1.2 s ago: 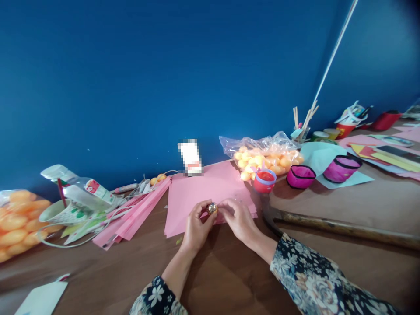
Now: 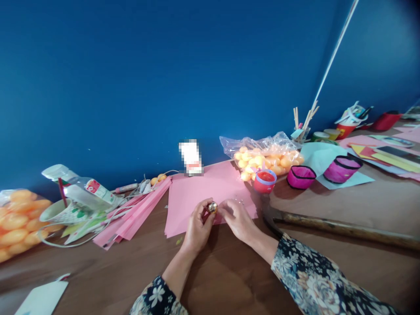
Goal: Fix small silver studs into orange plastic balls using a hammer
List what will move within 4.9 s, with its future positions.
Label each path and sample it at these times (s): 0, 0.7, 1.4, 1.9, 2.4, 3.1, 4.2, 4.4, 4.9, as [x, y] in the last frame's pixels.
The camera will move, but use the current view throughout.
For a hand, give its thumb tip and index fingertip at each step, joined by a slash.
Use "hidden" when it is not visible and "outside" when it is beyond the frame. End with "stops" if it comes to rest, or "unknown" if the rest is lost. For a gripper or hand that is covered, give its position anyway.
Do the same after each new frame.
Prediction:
left hand: [215, 213]/[212, 200] [216, 212]/[214, 201] [216, 211]/[212, 198] [216, 213]/[212, 203] [214, 209]/[215, 201] [208, 207]/[212, 199] [217, 213]/[213, 198] stops
right hand: [222, 208]/[219, 212] [218, 208]/[212, 203] [222, 211]/[216, 202] [220, 215]/[214, 202] [217, 215]/[215, 202] [216, 215]/[215, 203] [221, 212]/[214, 201] stops

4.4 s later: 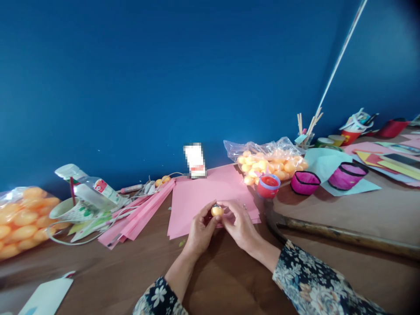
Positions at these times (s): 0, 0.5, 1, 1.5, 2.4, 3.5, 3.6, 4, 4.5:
right hand: [223, 216]/[218, 203] [224, 215]/[218, 203] [222, 215]/[220, 203] [222, 214]/[220, 204] [222, 215]/[219, 204] [248, 193]/[244, 190] [250, 197]/[246, 198] [246, 202]/[242, 207] [246, 202]/[243, 206]

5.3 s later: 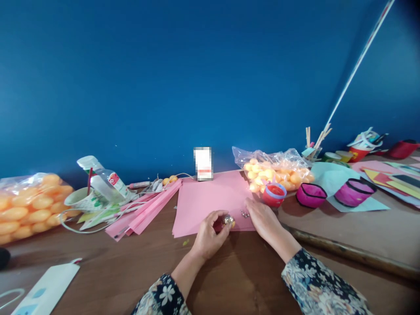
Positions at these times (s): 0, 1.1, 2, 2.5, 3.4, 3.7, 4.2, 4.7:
orange plastic ball with silver studs: [229, 221] [223, 214] [220, 213] stops
left hand: [231, 223]/[230, 214] [223, 215]/[222, 208] [221, 217]/[218, 207] [222, 216]/[219, 207] [221, 214]/[220, 208] [221, 214]/[220, 207] [221, 214]/[220, 208] [219, 212]/[218, 205]
right hand: [251, 207]/[248, 211] [244, 214]/[243, 215] [260, 219]/[260, 223] [259, 214]/[259, 219] [245, 215]/[242, 219] [245, 214]/[240, 215] [242, 215]/[239, 219] [228, 216]/[223, 217]

